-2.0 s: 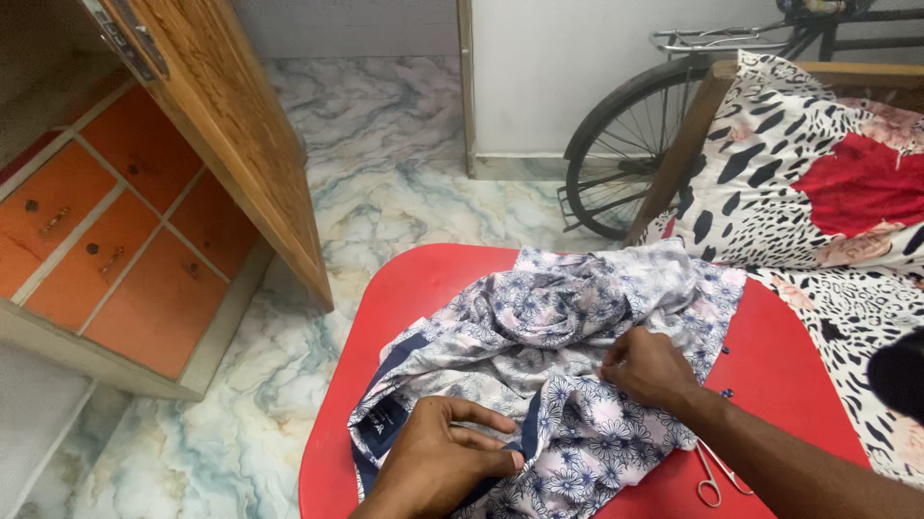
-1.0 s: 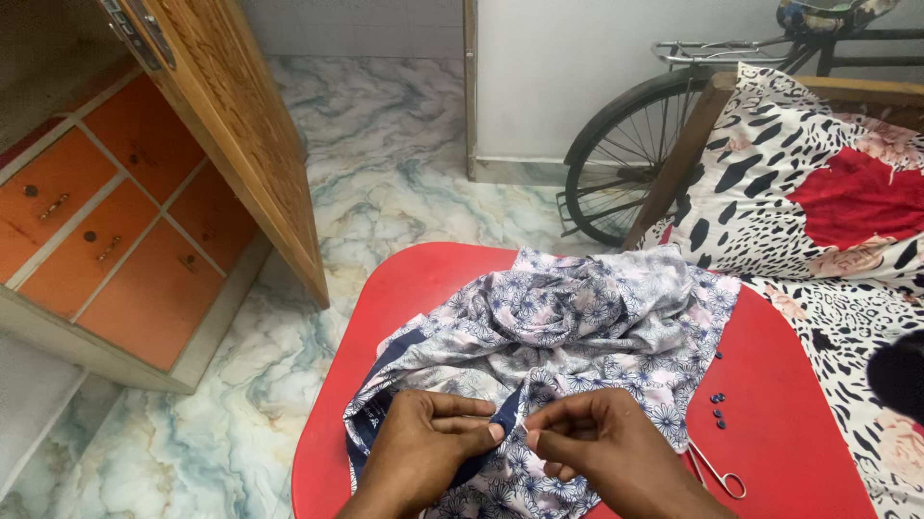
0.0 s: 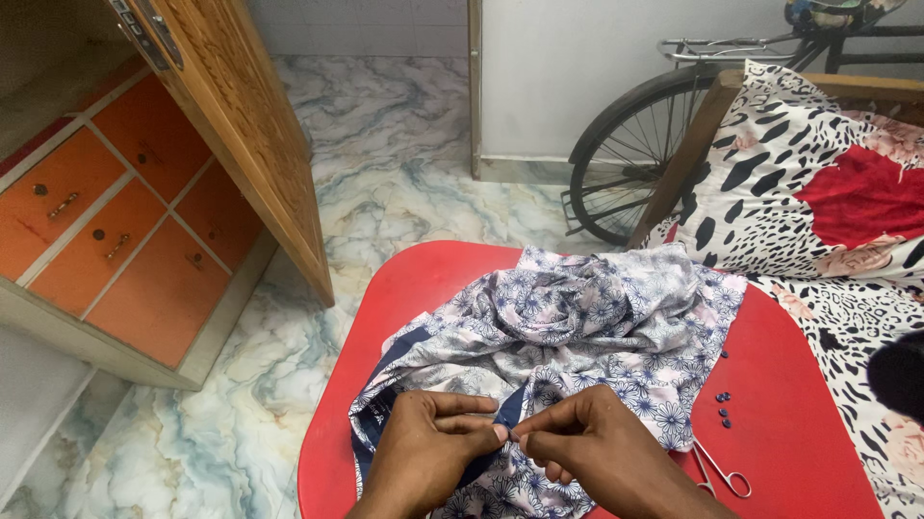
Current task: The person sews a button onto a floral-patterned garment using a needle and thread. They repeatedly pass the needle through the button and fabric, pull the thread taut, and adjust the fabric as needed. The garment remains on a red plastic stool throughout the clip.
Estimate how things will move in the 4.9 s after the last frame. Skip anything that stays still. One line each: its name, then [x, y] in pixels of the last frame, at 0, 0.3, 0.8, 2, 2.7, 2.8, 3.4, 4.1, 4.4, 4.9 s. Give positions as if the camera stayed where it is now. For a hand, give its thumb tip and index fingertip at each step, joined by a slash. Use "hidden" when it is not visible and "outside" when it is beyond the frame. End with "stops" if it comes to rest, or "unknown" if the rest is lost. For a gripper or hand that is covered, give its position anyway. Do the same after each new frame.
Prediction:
sewing needle with thread: [511, 437] [512, 438] [511, 438] [496, 441] [487, 442] [490, 442] hidden hidden hidden hidden
left hand: [506, 434]/[493, 413] [508, 436]/[495, 423] [503, 446]/[498, 433] [514, 458]/[509, 447] [509, 460]/[509, 446] [513, 463]/[512, 451] [533, 496]/[536, 485] [543, 493]/[529, 457] [561, 508]/[567, 492] [552, 485]/[545, 469]
right hand: [520, 438]/[515, 448] [516, 439]/[516, 452] [515, 441]/[520, 455] [517, 446]/[526, 428] [510, 433]/[522, 459] [515, 438]/[520, 459] [555, 435]/[551, 447] [580, 325]/[558, 342] [568, 324]/[559, 337] [506, 433]/[518, 456]

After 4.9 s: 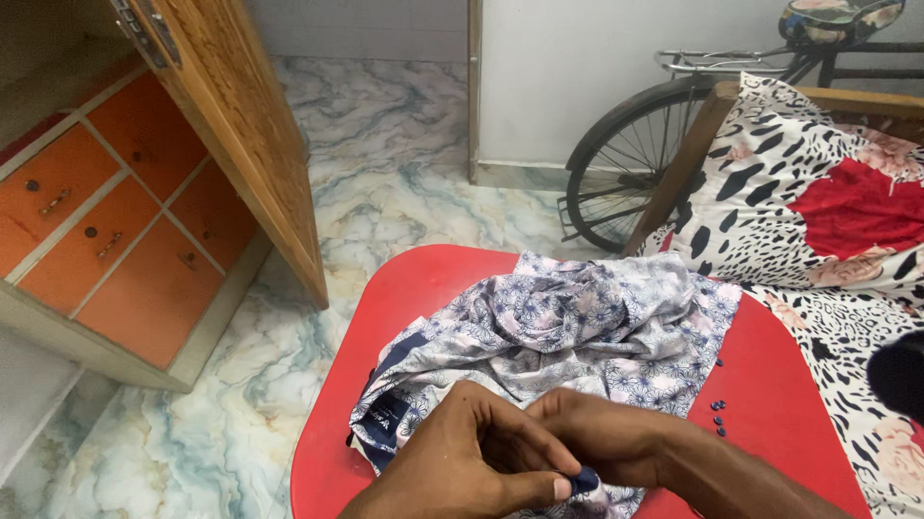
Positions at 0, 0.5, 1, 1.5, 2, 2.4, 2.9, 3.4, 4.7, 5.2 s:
sewing needle with thread: hidden hidden hidden [516, 392] [516, 390] [548, 426] [544, 415] [525, 412] [532, 434] [544, 436]
left hand: [561, 490]/[553, 474] [561, 486]/[570, 459] [563, 445]/[567, 429] [542, 436]/[528, 386] [545, 407]/[509, 374] [534, 402]/[543, 437] [536, 395]/[537, 403] [515, 391]/[519, 395] [523, 411]/[527, 414] [538, 410]/[538, 419]
right hand: [512, 436]/[523, 460] [540, 361]/[536, 388] [522, 352]/[517, 398] [568, 422]/[554, 426] [550, 410]/[558, 427] [554, 445]/[553, 427] [577, 364]/[566, 380] [576, 359]/[570, 367] [547, 392]/[543, 379] [556, 382]/[550, 364]

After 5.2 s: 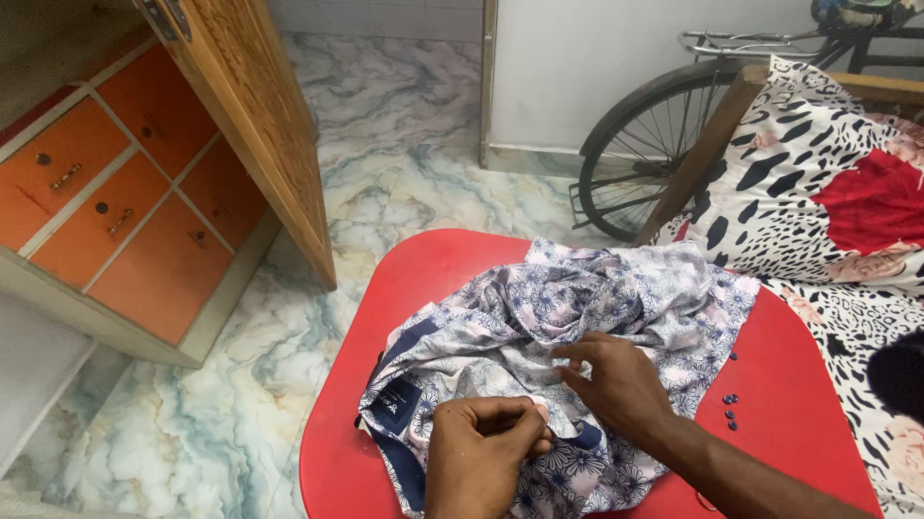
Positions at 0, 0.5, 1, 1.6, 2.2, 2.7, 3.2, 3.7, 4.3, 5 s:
sewing needle with thread: [552, 431] hidden hidden [559, 398] [553, 405] [552, 402] [557, 398] [556, 401] [558, 404] [562, 397]
left hand: [545, 404]/[546, 413] [544, 406]/[544, 417] [537, 410]/[539, 419] [542, 401]/[541, 408] [540, 397]/[542, 408] [526, 396]/[538, 405] [542, 418]/[542, 402] [544, 411]/[543, 399] [553, 412]/[549, 404] [546, 405]/[558, 416]
right hand: [562, 375]/[556, 356] [580, 400]/[572, 394] [589, 383]/[586, 377] [576, 378]/[573, 381] [566, 386]/[567, 392] [566, 386]/[566, 389] [575, 381]/[572, 385] [578, 384]/[575, 386] [569, 387]/[570, 394] [574, 374]/[559, 376]

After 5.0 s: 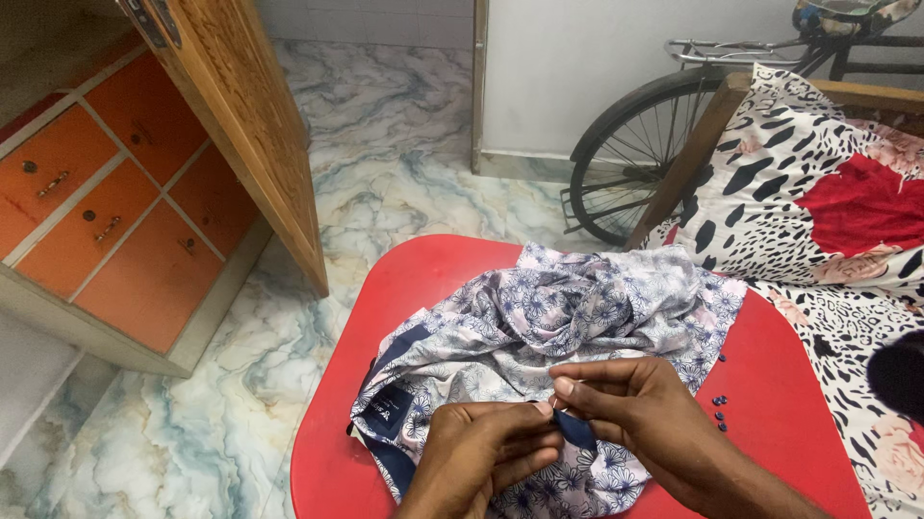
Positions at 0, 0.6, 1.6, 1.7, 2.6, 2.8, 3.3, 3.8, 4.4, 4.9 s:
sewing needle with thread: [553, 402] [550, 409] [572, 392] [571, 390] [554, 417] [543, 412] [564, 395] [583, 355] [529, 337] [548, 308]
left hand: [537, 410]/[549, 421] [535, 398]/[547, 417] [563, 414]/[546, 403] [566, 408]/[554, 401] [550, 428]/[545, 411] [535, 424]/[534, 408] [518, 422]/[511, 409] [509, 436]/[482, 439] [510, 446]/[498, 446] [521, 434]/[505, 448]
right hand: [564, 378]/[550, 380] [562, 400]/[542, 396] [579, 401]/[563, 373] [574, 397]/[565, 371] [560, 424]/[567, 435] [552, 424]/[556, 436] [574, 402]/[590, 424] [594, 350]/[598, 359] [534, 341]/[529, 350] [556, 311]/[546, 315]

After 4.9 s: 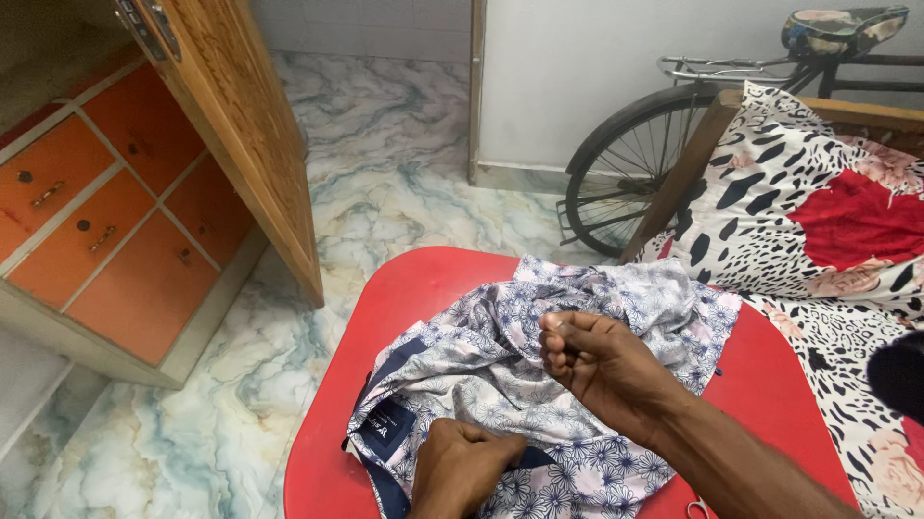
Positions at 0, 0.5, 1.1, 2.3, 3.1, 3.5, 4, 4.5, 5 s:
sewing needle with thread: [547, 321] [556, 308] [555, 295] [536, 423] [537, 421] [533, 424] hidden hidden hidden
left hand: [519, 449]/[503, 462] [525, 447]/[505, 452] [543, 460]/[541, 449] [530, 435]/[518, 424] [528, 437]/[517, 423] [521, 432]/[510, 418] [517, 427]/[514, 406] [531, 432]/[519, 408] [532, 434]/[522, 402]
right hand: [556, 325]/[545, 328] [566, 313]/[559, 314] [569, 302]/[551, 305] [551, 420]/[551, 418] [557, 408]/[556, 409] [546, 436]/[543, 428] [533, 451]/[522, 435] [547, 440]/[532, 427] [543, 439]/[537, 424]

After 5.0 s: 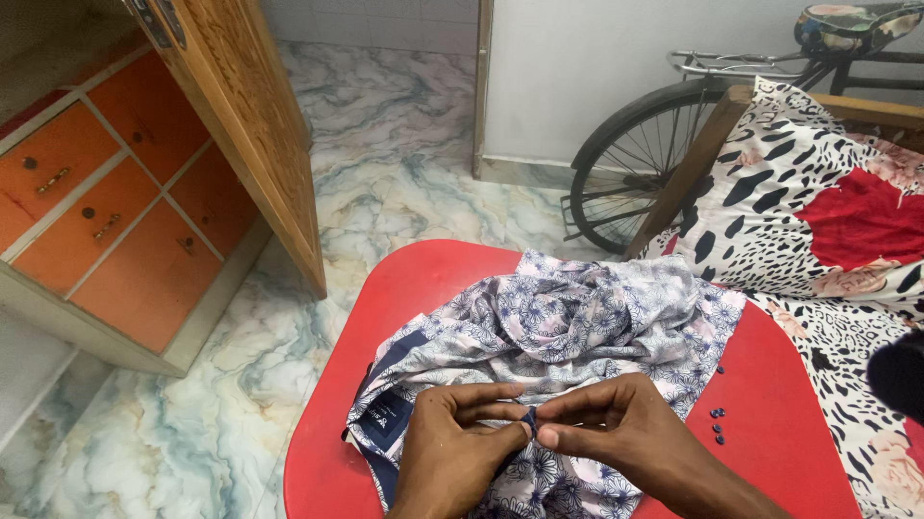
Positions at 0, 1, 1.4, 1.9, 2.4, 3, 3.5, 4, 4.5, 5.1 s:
left hand: [531, 426]/[521, 395] [517, 433]/[520, 396] [518, 433]/[526, 393] [505, 411]/[515, 380] [497, 399]/[508, 377] [522, 400]/[508, 372] [534, 399]/[506, 381] [536, 402]/[509, 380] [533, 395]/[514, 390] [527, 410]/[521, 375]
right hand: [542, 431]/[536, 416] [545, 444]/[536, 426] [547, 447]/[549, 455] [545, 419]/[540, 393] [531, 419]/[544, 418] [529, 412]/[526, 400] [551, 409]/[547, 404] [550, 405]/[546, 401] [545, 407]/[543, 405] [539, 419]/[534, 389]

